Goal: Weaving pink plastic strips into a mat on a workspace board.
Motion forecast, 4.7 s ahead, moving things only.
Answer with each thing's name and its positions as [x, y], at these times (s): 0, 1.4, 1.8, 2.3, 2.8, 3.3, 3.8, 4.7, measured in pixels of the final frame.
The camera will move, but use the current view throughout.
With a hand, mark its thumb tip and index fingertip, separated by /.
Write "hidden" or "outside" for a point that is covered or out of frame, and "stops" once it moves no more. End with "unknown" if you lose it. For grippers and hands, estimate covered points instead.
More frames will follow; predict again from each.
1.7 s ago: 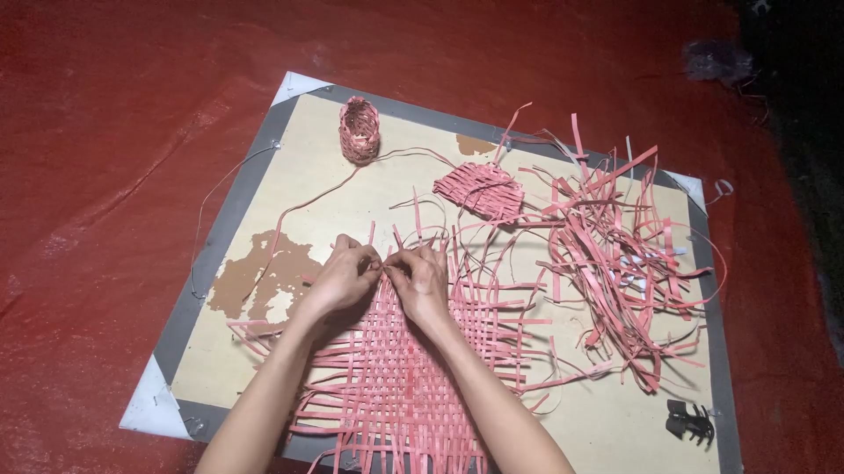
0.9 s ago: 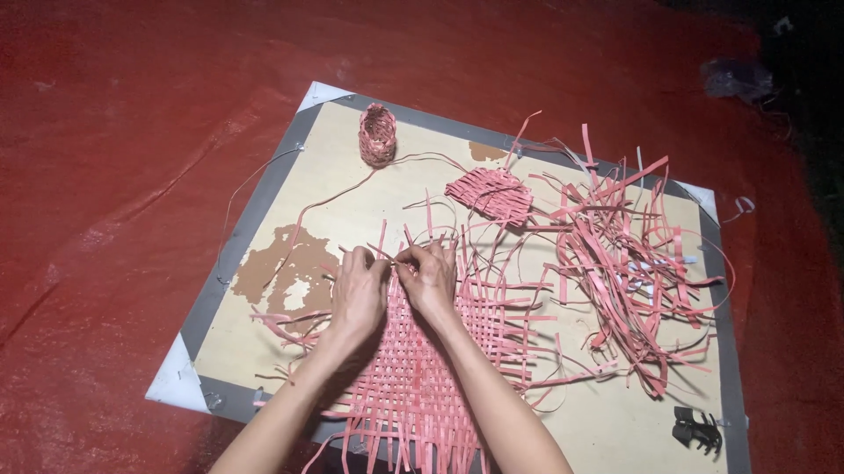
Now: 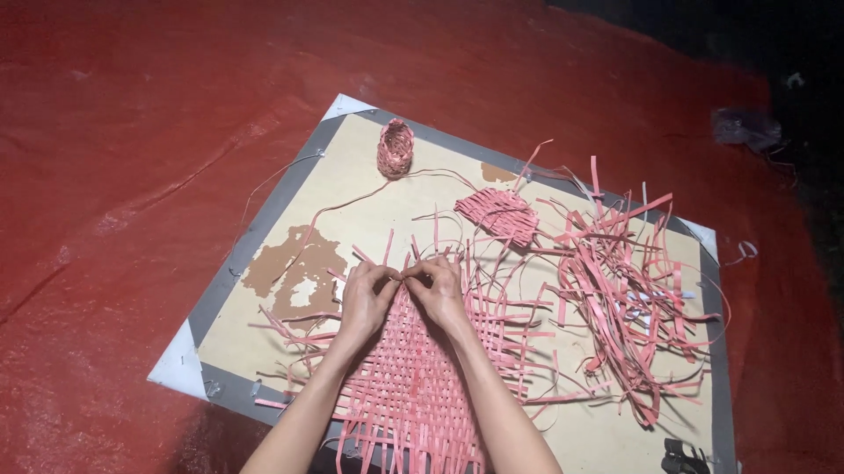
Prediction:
pink plastic strip: [402, 276] [398, 278] [429, 280] stops
left hand: [394, 287]/[398, 283] [387, 284]/[384, 284] [387, 285]/[385, 283] [385, 284]/[382, 285] [385, 283]/[381, 285] [388, 280]/[382, 283] [388, 282]/[383, 284] [387, 285]/[381, 290]
right hand: [406, 284]/[404, 276] [405, 284]/[404, 279] [484, 296]/[473, 282] [457, 310]/[462, 288] [457, 311]/[462, 289] [458, 296]/[465, 292] [448, 298]/[463, 296] [448, 298]/[461, 299]

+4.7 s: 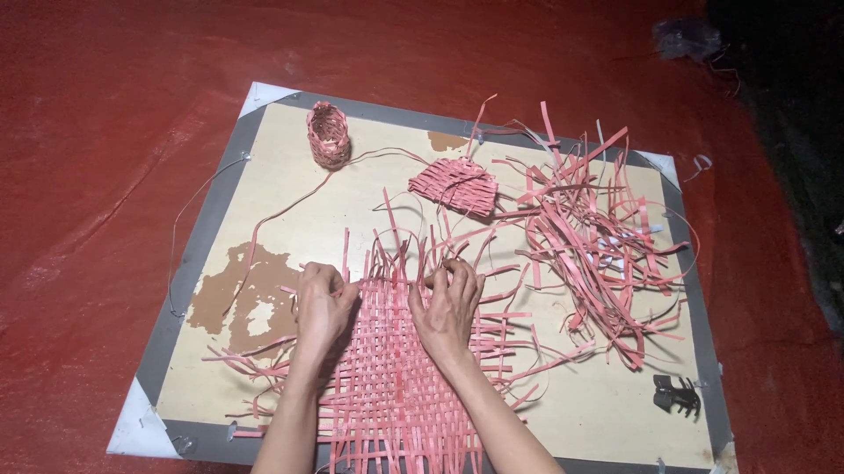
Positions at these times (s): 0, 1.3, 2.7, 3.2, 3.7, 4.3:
left hand: [349, 291]/[343, 297] [348, 302]/[337, 285] [367, 307]/[369, 280] [371, 309]/[370, 285] [363, 303]/[369, 292] [378, 327]/[376, 298]
right hand: [416, 291]/[429, 289] [403, 296]/[400, 282] [406, 297]/[402, 285] [410, 298]/[403, 289] [410, 298]/[402, 289] [455, 290]/[434, 269]

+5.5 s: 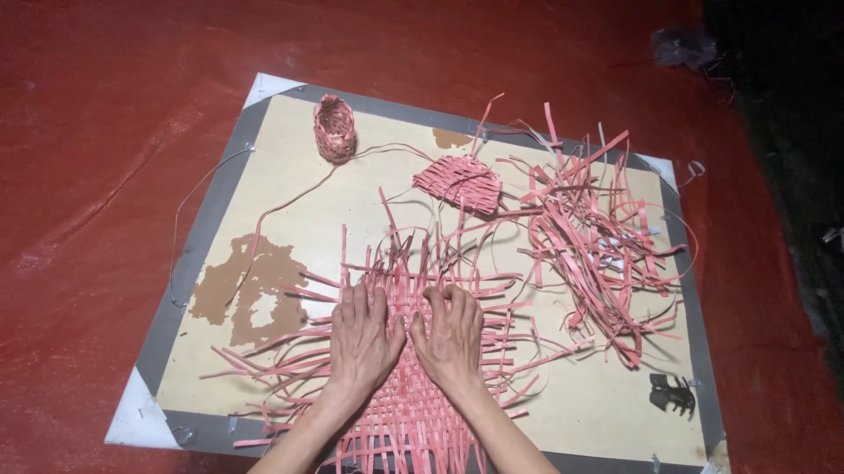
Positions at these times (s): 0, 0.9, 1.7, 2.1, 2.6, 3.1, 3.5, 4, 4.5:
pink woven mat: [400, 361] [402, 357] [400, 358] [400, 356] [415, 376] [410, 366] [406, 367] [403, 361] [400, 360]
left hand: [400, 319]/[378, 288] [395, 320]/[380, 296] [388, 327]/[382, 301] [389, 326]/[384, 302] [327, 329]/[358, 305] [393, 341]/[382, 309] [391, 340]/[381, 302] [399, 325]/[376, 287] [398, 325]/[376, 291]
right hand: [419, 315]/[429, 295] [423, 318]/[428, 298] [424, 321]/[426, 306] [422, 320]/[425, 308] [530, 304]/[513, 292] [434, 328]/[436, 304] [435, 328]/[439, 299] [426, 322]/[437, 291] [422, 314]/[435, 290]

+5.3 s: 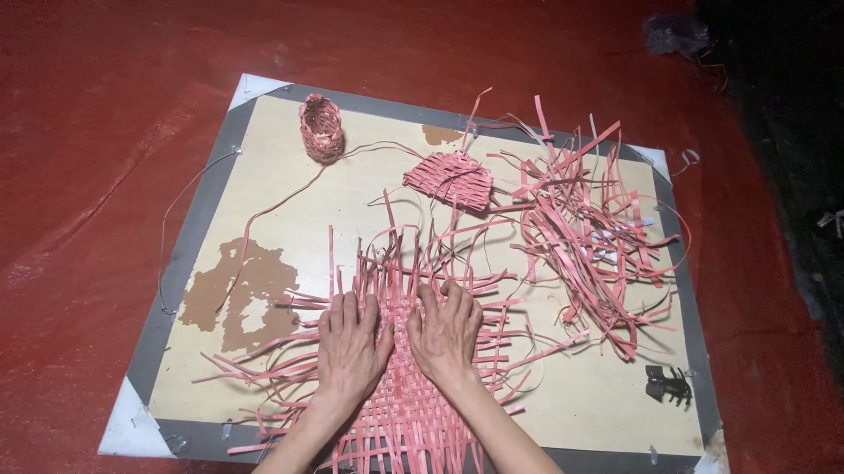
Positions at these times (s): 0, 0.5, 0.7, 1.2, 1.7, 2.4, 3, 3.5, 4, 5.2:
left hand: [390, 327]/[370, 294] [389, 325]/[372, 291] [388, 326]/[369, 294] [391, 327]/[386, 293] [389, 327]/[387, 295] [366, 328]/[365, 300] [403, 342]/[384, 297] stops
right hand: [417, 312]/[426, 287] [417, 310]/[425, 287] [417, 312]/[424, 293] [406, 318]/[413, 289] [405, 311]/[412, 296] [470, 318]/[454, 300] [449, 326]/[452, 294] [447, 323]/[451, 295] [450, 321]/[453, 303] [444, 308]/[455, 291]

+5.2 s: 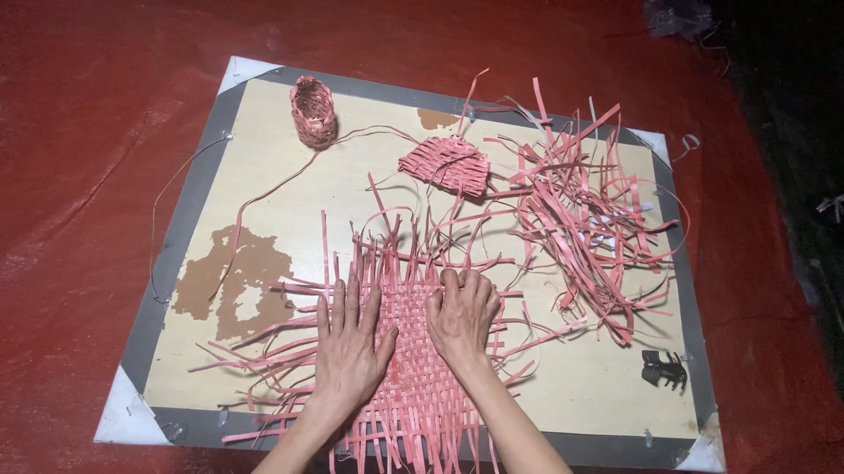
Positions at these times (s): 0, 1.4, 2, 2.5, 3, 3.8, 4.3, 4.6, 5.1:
left hand: [396, 329]/[376, 284] [408, 308]/[389, 283] [367, 308]/[345, 279] [364, 310]/[345, 287] [366, 310]/[344, 285] [385, 311]/[376, 280] [388, 312]/[374, 282] [391, 312]/[358, 275] [371, 339]/[359, 284]
right hand: [439, 296]/[449, 278] [429, 295]/[427, 285] [426, 307]/[428, 281] [423, 307]/[426, 289] [420, 304]/[432, 281] [403, 300]/[410, 276] [405, 299]/[411, 275] [404, 300]/[415, 279] [463, 293]/[453, 276]

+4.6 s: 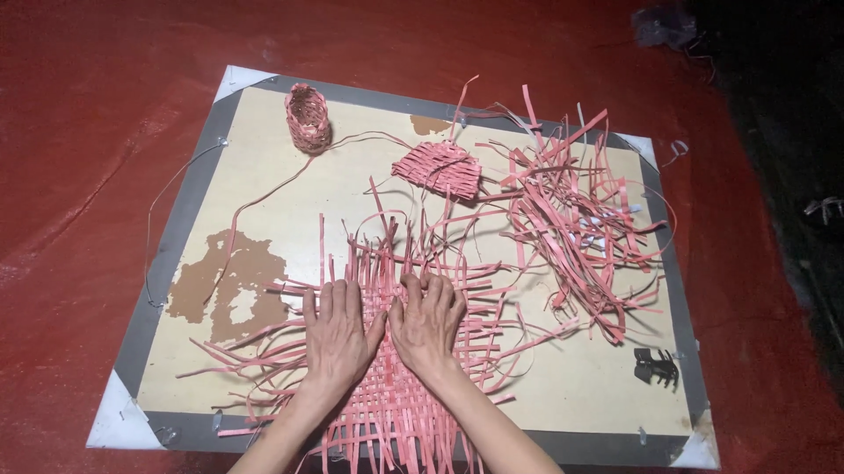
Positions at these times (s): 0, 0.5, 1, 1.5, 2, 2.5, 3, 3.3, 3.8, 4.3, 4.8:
pink woven mat: [392, 353] [390, 363] [388, 361] [379, 354] [384, 350] [384, 344] [383, 348] [382, 347] [386, 348] [375, 358] [401, 360]
left hand: [384, 314]/[351, 278] [363, 337]/[351, 283] [345, 351]/[332, 313] [328, 352]/[311, 313] [363, 368]/[321, 334] [361, 368]/[334, 334] [361, 364]/[318, 331] [362, 366]/[324, 332] [361, 367]/[329, 334] [287, 389]/[293, 348] [384, 382]/[348, 329]
right hand: [397, 302]/[408, 281] [455, 293]/[445, 277] [404, 316]/[413, 284] [339, 327]/[320, 291] [338, 322]/[309, 295] [338, 323]/[322, 298] [341, 322]/[301, 294] [341, 319]/[309, 295] [342, 320]/[319, 300] [413, 276]/[390, 260] [472, 324]/[461, 290]

